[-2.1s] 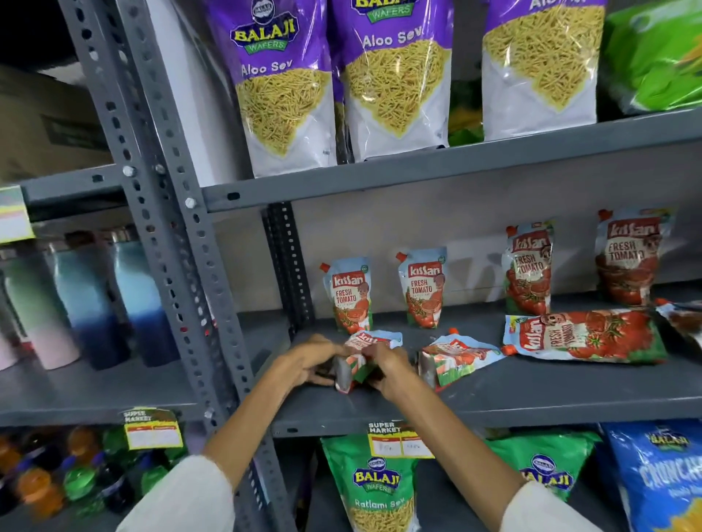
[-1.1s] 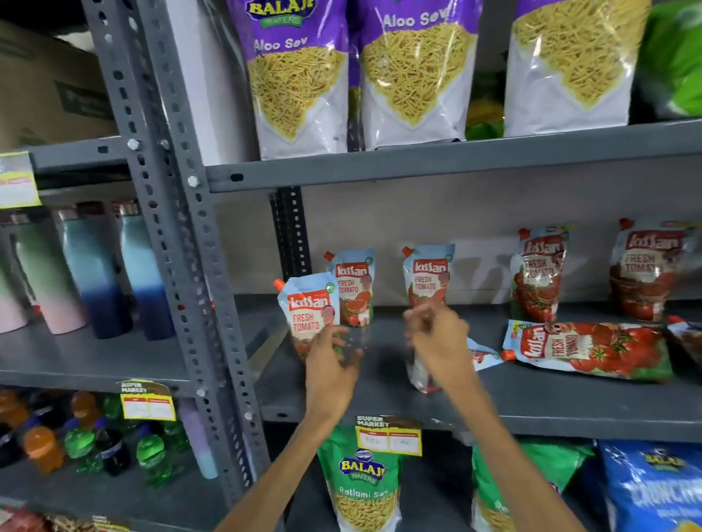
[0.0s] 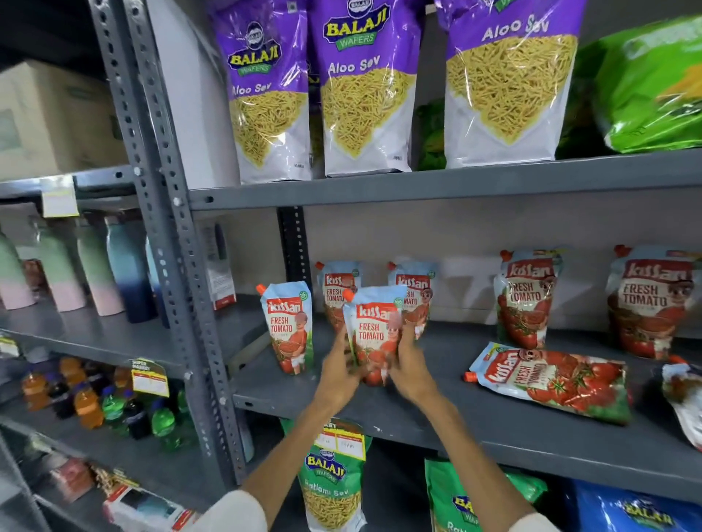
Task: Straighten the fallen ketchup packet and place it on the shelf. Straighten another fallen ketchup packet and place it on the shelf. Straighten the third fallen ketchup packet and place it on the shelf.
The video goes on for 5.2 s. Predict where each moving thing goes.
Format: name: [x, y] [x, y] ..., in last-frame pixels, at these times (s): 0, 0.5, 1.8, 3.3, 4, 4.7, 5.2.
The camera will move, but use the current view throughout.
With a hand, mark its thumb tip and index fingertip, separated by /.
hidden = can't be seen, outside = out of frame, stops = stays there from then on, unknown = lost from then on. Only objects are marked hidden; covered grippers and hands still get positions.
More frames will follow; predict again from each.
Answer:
large Kissan ketchup pouch: [552, 381] [552, 381] [520, 338] [534, 336] stops
large Kissan ketchup pouch: [686, 400] [686, 400] [686, 400] [692, 393] [669, 344] [696, 344] [696, 344]
left hand: [373, 364]/[355, 320] [418, 389]/[391, 366] [514, 361]/[497, 335] outside/[695, 361] [687, 377]/[634, 330] outside outside
right hand: [384, 350]/[393, 321] [442, 355]/[442, 349] [544, 351]/[552, 319] outside [700, 372]/outside outside outside

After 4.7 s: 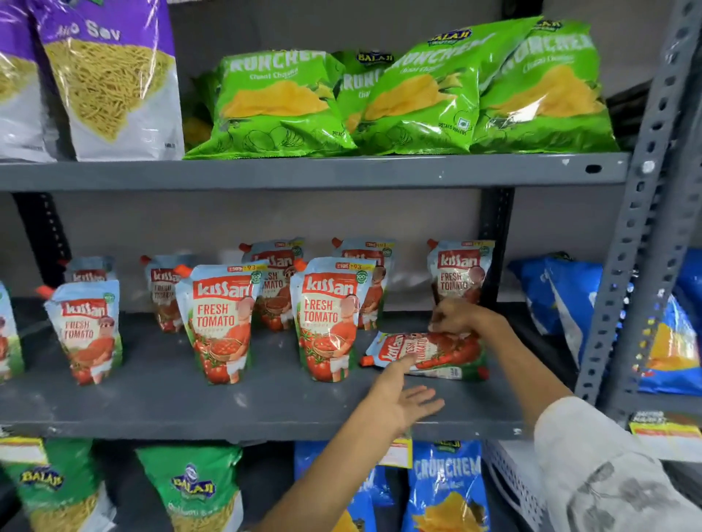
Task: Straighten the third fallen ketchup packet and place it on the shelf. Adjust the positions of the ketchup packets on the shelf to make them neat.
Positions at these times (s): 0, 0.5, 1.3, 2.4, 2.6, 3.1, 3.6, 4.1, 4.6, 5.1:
large Kissan ketchup pouch: [220, 321] [220, 321] [220, 321] [220, 321] [220, 321] [220, 321] [220, 321] [220, 321] [226, 322] [262, 321]
large Kissan ketchup pouch: [328, 318] [328, 318] [328, 318] [328, 318] [328, 318] [346, 321] [371, 319] stops
large Kissan ketchup pouch: [427, 354] [435, 332] [432, 315] [494, 319] stops
left hand: [421, 357]/[417, 376] [444, 337]/[417, 338] [443, 368]/[413, 328] [375, 360]/[367, 339] [319, 354]/[299, 338] [342, 372]/[321, 346] [367, 369]/[345, 340] [240, 350]/[228, 340] [213, 370]/[203, 348] [246, 366]/[235, 344]
right hand: [431, 328]/[433, 329] [455, 324]/[442, 316] [440, 359]/[451, 327] [424, 346]/[427, 328] [357, 349]/[375, 326] [347, 363]/[361, 335] [371, 360]/[390, 333] [276, 349]/[291, 336] [218, 371]/[246, 333] [259, 371]/[279, 341]

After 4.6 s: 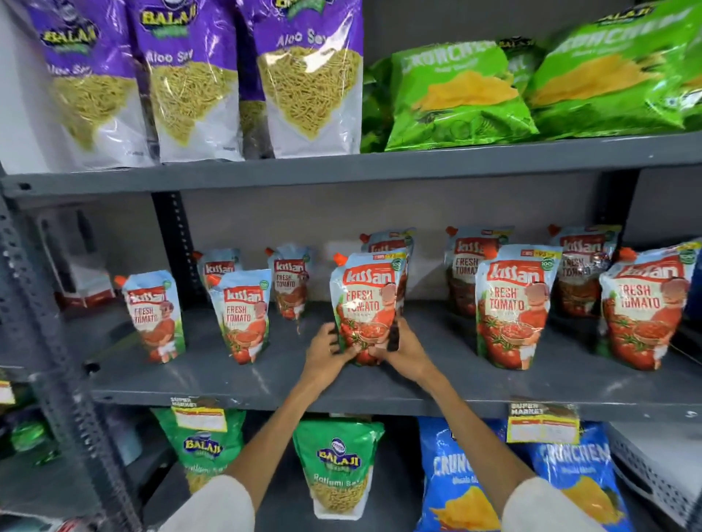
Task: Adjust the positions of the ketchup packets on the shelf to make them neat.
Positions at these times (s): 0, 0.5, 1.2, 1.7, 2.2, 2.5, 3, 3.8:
small Kissan ketchup pouch: [154, 316] [154, 316] [154, 316] [154, 316] [154, 316] [154, 316] [154, 316] [192, 314]
small Kissan ketchup pouch: [241, 315] [241, 315] [241, 315] [249, 314] [278, 315] stops
large Kissan ketchup pouch: [366, 307] [401, 306] stops
left hand: [359, 351]/[343, 331] [395, 348]/[376, 328] [252, 348]/[242, 339] [230, 351]/[225, 329] [262, 351]/[257, 335] [254, 349]/[249, 331] [142, 339]/[129, 323] [180, 344]/[173, 332]
right hand: [368, 352]/[384, 318] [405, 353]/[417, 326] [289, 348]/[298, 331] [241, 348]/[265, 323] [274, 350]/[292, 329] [268, 346]/[296, 319] [170, 339]/[183, 325] [187, 347]/[205, 328]

